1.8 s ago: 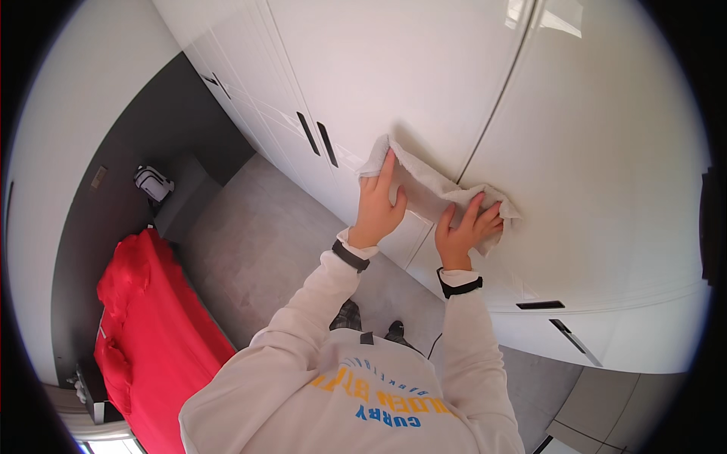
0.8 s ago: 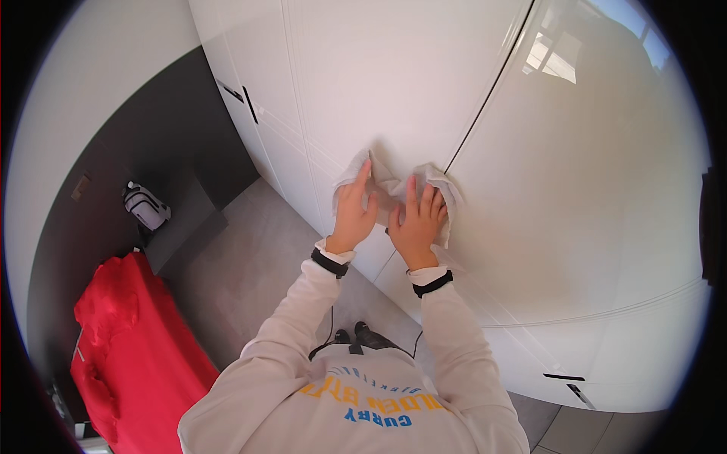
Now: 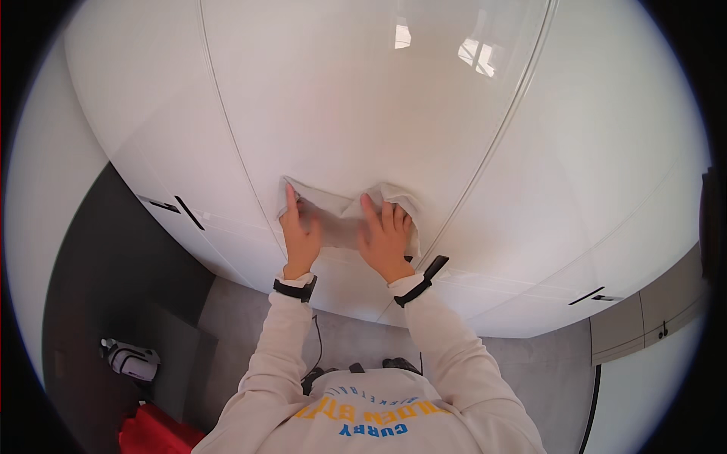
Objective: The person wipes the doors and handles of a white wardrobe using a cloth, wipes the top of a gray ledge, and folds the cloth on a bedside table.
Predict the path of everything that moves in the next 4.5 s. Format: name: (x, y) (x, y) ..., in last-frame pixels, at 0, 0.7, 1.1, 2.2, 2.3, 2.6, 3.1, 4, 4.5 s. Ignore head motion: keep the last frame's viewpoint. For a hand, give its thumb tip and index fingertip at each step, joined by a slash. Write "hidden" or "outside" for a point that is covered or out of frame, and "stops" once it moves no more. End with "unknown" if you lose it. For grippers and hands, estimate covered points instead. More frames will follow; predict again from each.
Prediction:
light gray cloth: (344, 216) (372, 220) (406, 234) (239, 193) (243, 190) (291, 189) (296, 176) (184, 107) (231, 140)
left hand: (314, 219)/(291, 188) (337, 227)/(331, 190) (374, 240)/(379, 204) (217, 198)/(202, 171) (219, 197)/(205, 169) (257, 197)/(253, 161) (256, 197)/(256, 159) (182, 135)/(166, 111) (216, 160)/(205, 125)
right hand: (363, 227)/(365, 199) (397, 226)/(419, 204) (417, 235)/(446, 221) (258, 203)/(262, 179) (261, 204)/(265, 180) (322, 198)/(350, 178) (337, 180)/(375, 164) (188, 94)/(186, 57) (265, 127)/(282, 98)

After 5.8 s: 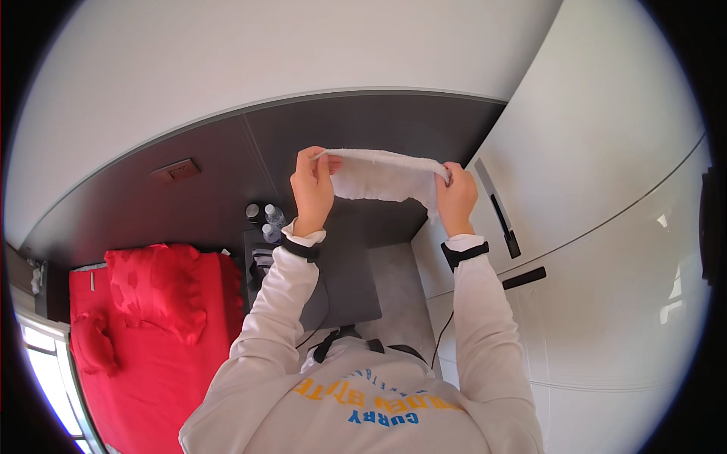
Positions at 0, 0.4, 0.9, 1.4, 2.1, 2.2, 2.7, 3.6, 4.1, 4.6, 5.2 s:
light gray cloth: (384, 176) (316, 143) (312, 126) (390, 118) (321, 119) (305, 120) (333, 116) (431, 113) (447, 114) (439, 113) (388, 112)
left hand: (324, 155)/(326, 151) (269, 146)/(261, 137) (274, 123)/(264, 115) (356, 116)/(353, 95) (289, 128)/(276, 105) (277, 130)/(260, 108) (305, 127)/(293, 101) (412, 125)/(413, 97) (430, 127)/(432, 98) (421, 121)/(423, 95) (365, 126)/(360, 97)
right hand: (441, 174)/(442, 164) (374, 132)/(370, 122) (358, 120)/(361, 110) (427, 117)/(433, 110) (352, 116)/(348, 97) (332, 120)/(325, 100) (355, 118)/(355, 95) (445, 115)/(459, 98) (458, 122)/(476, 110) (454, 113)/(463, 99) (405, 119)/(414, 99)

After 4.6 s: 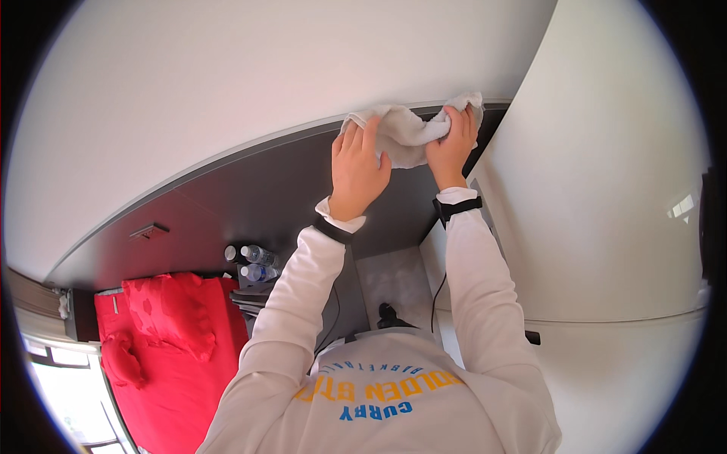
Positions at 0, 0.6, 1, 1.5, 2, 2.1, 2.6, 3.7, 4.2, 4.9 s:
light gray cloth: (409, 134) (336, 147) (263, 175) (242, 182) (339, 164) (354, 162) (297, 186) (363, 191) (300, 184) (273, 189)
left hand: (381, 152)/(377, 117) (309, 171)/(292, 139) (246, 189)/(209, 169) (232, 193)/(193, 182) (281, 172)/(278, 165) (294, 167)/(293, 163) (235, 174)/(233, 171) (294, 157)/(293, 157) (228, 171)/(228, 172) (208, 189)/(208, 190)
right hand: (437, 126)/(446, 107) (366, 147)/(371, 120) (294, 179)/(277, 151) (269, 185)/(245, 165) (399, 131)/(398, 114) (415, 129)/(416, 118) (341, 153)/(344, 142) (448, 172)/(448, 162) (387, 155)/(388, 151) (348, 140)/(346, 135)

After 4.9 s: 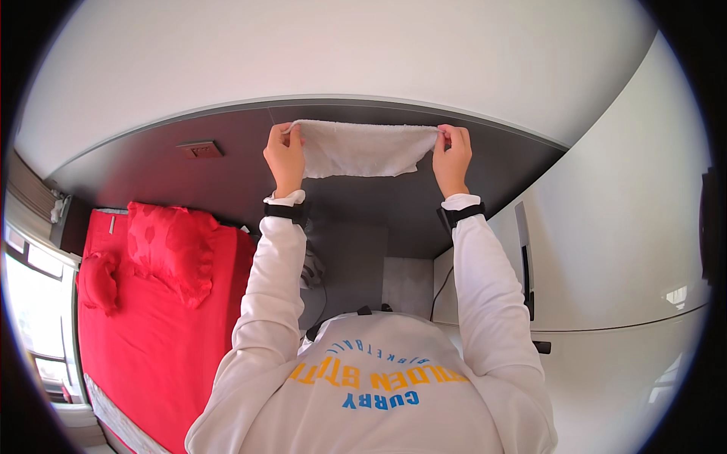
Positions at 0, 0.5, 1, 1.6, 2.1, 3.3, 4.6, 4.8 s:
light gray cloth: (363, 149) (403, 160) (434, 155) (392, 150) (464, 159) (413, 183) (347, 317) (341, 310)
left hand: (297, 126)/(295, 128) (345, 120)/(342, 120) (387, 127)/(384, 125) (335, 122)/(334, 123) (426, 144)/(425, 133) (382, 224)/(381, 219) (324, 325)/(317, 316) (335, 324)/(323, 311)
right hand: (442, 132)/(442, 127) (476, 162)/(473, 158) (487, 157)/(496, 149) (431, 154)/(461, 134) (495, 141)/(526, 140) (412, 167)/(411, 155) (371, 300)/(374, 293) (359, 309)/(359, 295)

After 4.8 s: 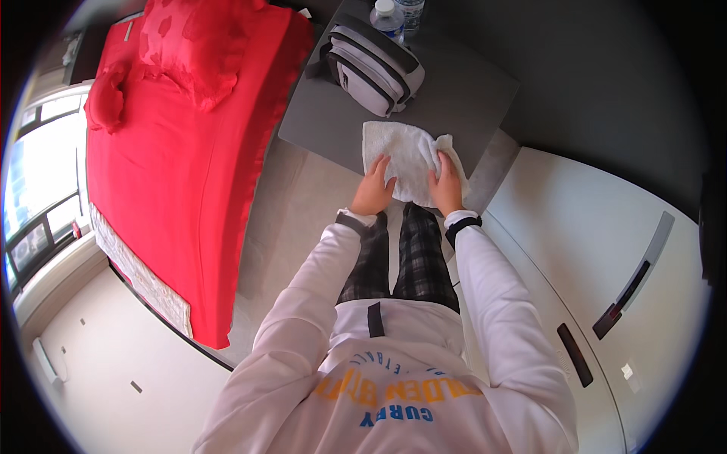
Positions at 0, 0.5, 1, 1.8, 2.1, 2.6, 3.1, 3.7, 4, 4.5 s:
light gray cloth: (409, 161) (418, 158) (380, 150) (383, 156) (380, 157) (418, 171) (456, 130) (441, 120) (438, 120) (454, 131)
left hand: (394, 178)/(386, 153) (407, 179)/(402, 146) (370, 173)/(360, 142) (361, 178)/(366, 157) (357, 177)/(361, 165) (391, 188)/(404, 171) (443, 169)/(445, 142) (432, 161)/(421, 135) (431, 162)/(417, 135) (442, 166)/(434, 137)
right hand: (433, 170)/(441, 151) (444, 164)/(448, 138) (393, 182)/(404, 142) (391, 187)/(410, 154) (386, 183)/(402, 149) (428, 188)/(440, 150) (467, 138)/(475, 103) (445, 100)/(434, 76) (427, 94)/(421, 64) (456, 102)/(465, 75)

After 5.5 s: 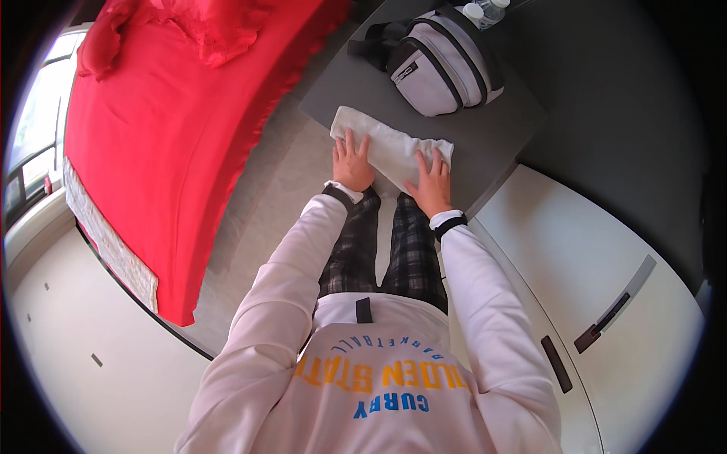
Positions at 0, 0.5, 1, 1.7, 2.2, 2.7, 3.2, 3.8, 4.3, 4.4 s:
light gray cloth: (391, 151) (428, 165) (458, 162) (438, 163) (385, 147) (431, 178) (444, 186) (393, 192) (258, 220) (232, 237)
left hand: (366, 165)/(366, 134) (398, 176)/(408, 149) (440, 190)/(451, 162) (409, 172)/(418, 153) (354, 155)/(354, 134) (401, 170)/(407, 149) (420, 172)/(419, 162) (347, 189)/(342, 185) (226, 248)/(224, 246) (215, 270)/(213, 268)
right hand: (410, 182)/(420, 151) (440, 188)/(462, 157) (468, 169)/(486, 134) (456, 170)/(474, 140) (407, 185)/(416, 152) (455, 189)/(461, 173) (471, 184)/(473, 170) (430, 181)/(425, 174) (288, 183)/(282, 176) (256, 198)/(250, 191)

